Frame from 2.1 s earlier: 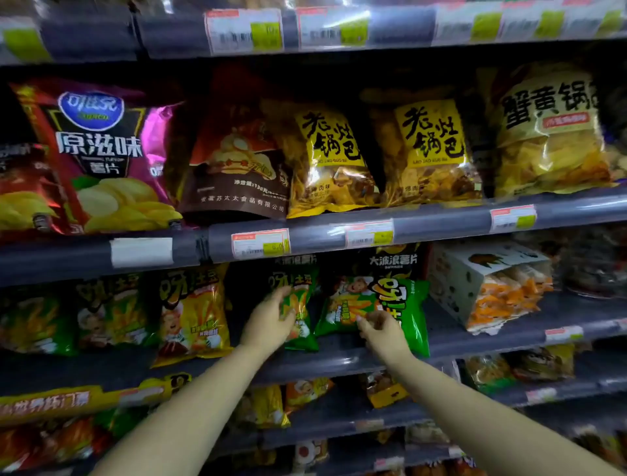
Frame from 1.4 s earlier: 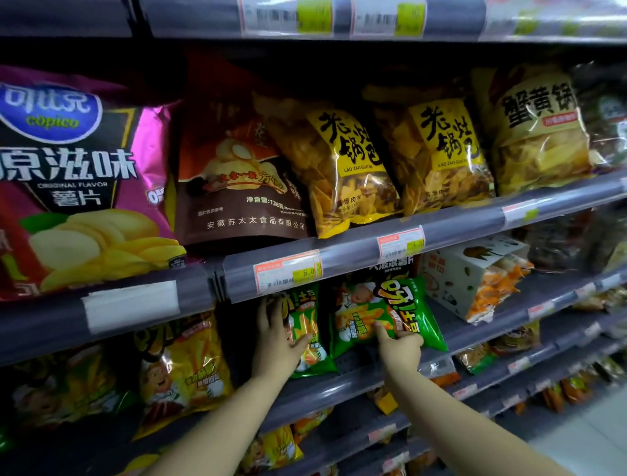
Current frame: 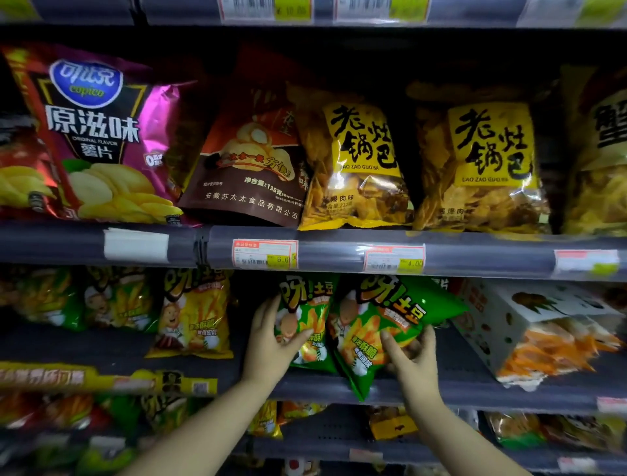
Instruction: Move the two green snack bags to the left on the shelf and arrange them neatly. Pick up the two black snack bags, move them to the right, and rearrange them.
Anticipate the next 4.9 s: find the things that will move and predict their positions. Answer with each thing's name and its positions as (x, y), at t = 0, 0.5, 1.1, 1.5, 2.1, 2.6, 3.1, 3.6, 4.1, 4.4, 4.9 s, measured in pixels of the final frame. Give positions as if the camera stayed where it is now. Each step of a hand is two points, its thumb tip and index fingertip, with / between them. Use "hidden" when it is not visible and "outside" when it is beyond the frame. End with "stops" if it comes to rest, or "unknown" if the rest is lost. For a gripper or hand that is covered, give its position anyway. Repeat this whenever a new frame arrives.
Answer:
green potato snack bag: (306, 322) (254, 332) (106, 356) (25, 347) (23, 305) (50, 311) (66, 311) (39, 310) stops
green potato snack bag: (384, 324) (341, 326) (214, 339) (124, 334) (101, 307) (111, 312) (113, 312) (79, 312) stops
left hand: (311, 333)/(280, 293) (263, 350)/(219, 316) (87, 381)/(35, 350) outside outside (7, 322)/outside (22, 328)/(3, 298) outside outside outside outside
right hand: (385, 336)/(412, 317) (357, 338)/(368, 304) (215, 356)/(230, 318) (99, 354)/(131, 314) (79, 309)/(113, 278) (91, 321)/(115, 296) (85, 327)/(114, 301) (56, 317)/(90, 290) outside outside outside

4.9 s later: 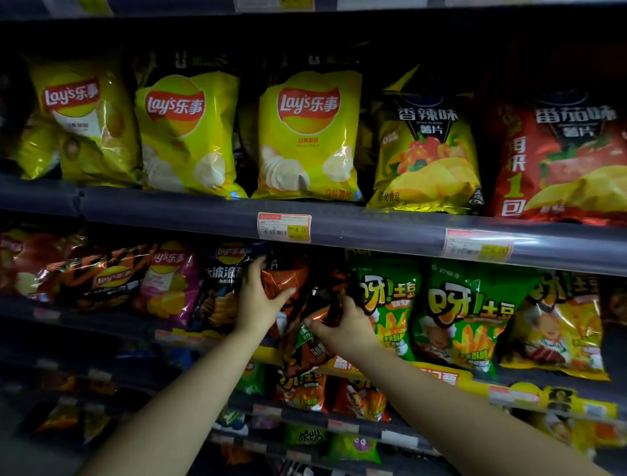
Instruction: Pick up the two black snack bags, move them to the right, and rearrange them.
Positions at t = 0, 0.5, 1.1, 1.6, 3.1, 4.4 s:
black and orange Lay's bag: (284, 290) (274, 292) (259, 303) (251, 306) (375, 316) outside
black and orange Lay's bag: (313, 329) (310, 323) (308, 328) (313, 321) (489, 387) outside
left hand: (293, 290)/(267, 258) (277, 296)/(256, 274) (257, 307)/(232, 291) (248, 307)/(220, 292) (390, 385)/(388, 360) outside
right hand: (306, 318)/(339, 293) (314, 326)/(336, 291) (316, 337)/(331, 294) (329, 334)/(342, 273) (535, 443)/(543, 389) outside

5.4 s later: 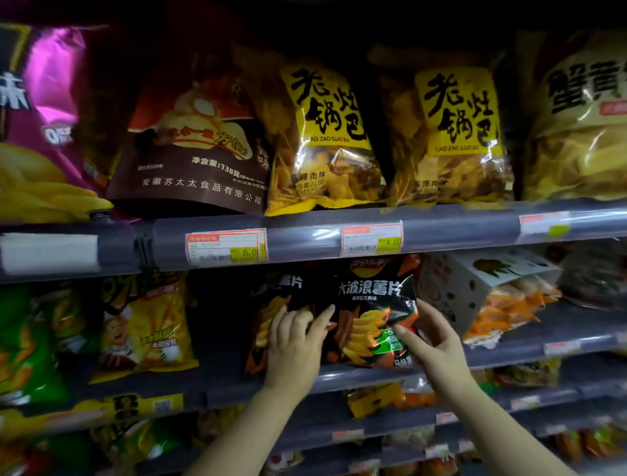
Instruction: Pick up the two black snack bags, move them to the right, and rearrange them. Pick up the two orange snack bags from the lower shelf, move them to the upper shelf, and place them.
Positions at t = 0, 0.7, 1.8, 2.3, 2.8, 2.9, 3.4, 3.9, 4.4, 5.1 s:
black and orange Lay's bag: (284, 314) (283, 321) (294, 304) (301, 303) (295, 299) stops
black and orange Lay's bag: (377, 312) (376, 308) (383, 301) (386, 299) stops
left hand: (318, 326)/(324, 302) (303, 328)/(251, 307) (299, 314)/(264, 290) (307, 311)/(268, 287) (235, 378)/(226, 356) (180, 426)/(166, 398) outside unknown
right hand: (397, 335)/(405, 305) (399, 323)/(407, 296) (393, 306)/(411, 286) (408, 305)/(426, 282) (300, 360)/(283, 340) (256, 390)/(233, 370) outside outside outside outside

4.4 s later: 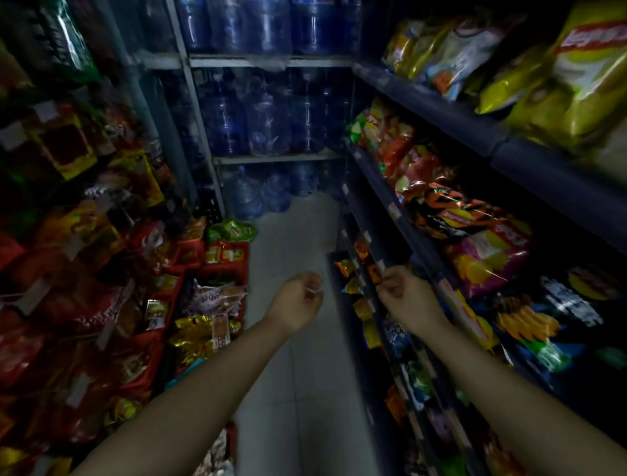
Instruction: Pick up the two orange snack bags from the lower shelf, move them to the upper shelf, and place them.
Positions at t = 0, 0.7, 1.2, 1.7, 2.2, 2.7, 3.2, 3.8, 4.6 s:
black and orange Lay's bag: hidden (445, 197) (445, 197) (439, 197) (448, 211) (437, 194) (418, 194) (429, 265) outside
black and orange Lay's bag: (456, 214) (456, 214) (456, 214) (456, 214) (455, 213) (434, 200) (422, 208) (419, 328) hidden
left hand: (317, 294)/(319, 285) (335, 204)/(338, 201) (397, 185)/(405, 180) (433, 189)/(446, 182) (446, 201)/(465, 183) (432, 180)/(444, 178) (407, 183)/(424, 183) (417, 249)/(432, 243) outside
right hand: (382, 291)/(382, 280) (374, 218)/(383, 212) (399, 211)/(408, 202) (406, 209)/(413, 208) (426, 205)/(450, 222) (428, 197)/(441, 200) (410, 209)/(419, 206) (406, 320)/(421, 333) unknown

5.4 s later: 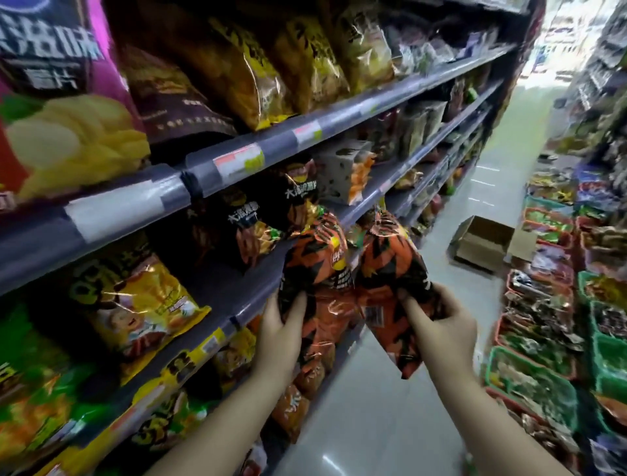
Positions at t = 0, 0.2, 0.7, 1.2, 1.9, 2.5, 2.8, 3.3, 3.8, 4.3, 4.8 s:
black and orange Lay's bag: (318, 285) (325, 253) (310, 222) (291, 214) (284, 215) (283, 216) (273, 216) (265, 227) (261, 228) (264, 229) (256, 233)
black and orange Lay's bag: (392, 287) (400, 241) (359, 198) (343, 185) (326, 187) (321, 193) (321, 188) (309, 196) (306, 200) (315, 195) (310, 198)
left hand: (303, 290)/(293, 270) (316, 257)/(302, 247) (306, 223)/(285, 222) (291, 221)/(272, 216) (301, 215)/(271, 214) (301, 234)/(274, 214) (295, 234)/(263, 219) (289, 246)/(258, 230) (289, 249)/(256, 235) (257, 239)/(220, 245) (226, 227)/(224, 239)
right hand: (401, 292)/(409, 283) (408, 243)/(415, 231) (363, 201)/(366, 192) (347, 183)/(348, 176) (323, 196)/(325, 180) (328, 204)/(332, 177) (320, 197)/(334, 176) (309, 213)/(322, 194) (308, 221)/(320, 196) (327, 194)/(332, 173) (329, 163)/(309, 180)

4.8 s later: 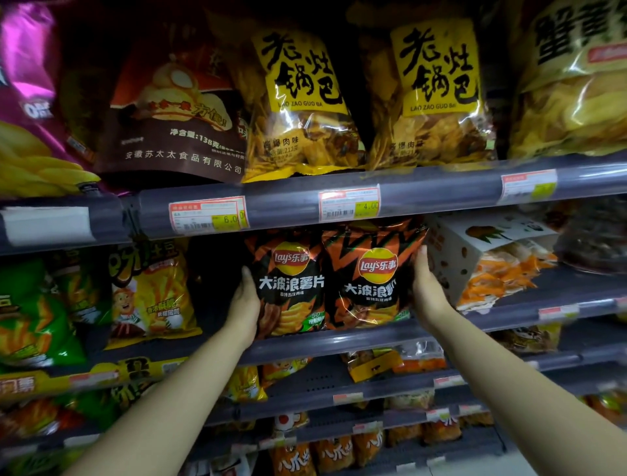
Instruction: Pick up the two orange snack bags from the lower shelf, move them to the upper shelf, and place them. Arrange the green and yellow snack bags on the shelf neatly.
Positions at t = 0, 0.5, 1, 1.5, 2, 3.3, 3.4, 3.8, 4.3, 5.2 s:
black and orange Lay's bag: (372, 275) (371, 277) (374, 272) (370, 274) (366, 273) (359, 270) (360, 272) (356, 270) (370, 270) hidden
left hand: (245, 263)/(259, 271) (294, 295)/(268, 272) (285, 291)/(258, 271) (284, 292)/(246, 267) (306, 307)/(257, 260) (303, 316)/(295, 262) (304, 319)/(291, 264) (301, 323)/(292, 268) (282, 347)/(257, 307) outside
right hand: (415, 244)/(394, 250) (377, 284)/(400, 250) (380, 266)/(414, 241) (374, 265)/(410, 240) (359, 284)/(400, 243) (356, 306)/(372, 243) (355, 310)/(376, 247) (351, 311)/(362, 250) (332, 337)/(333, 289) outside

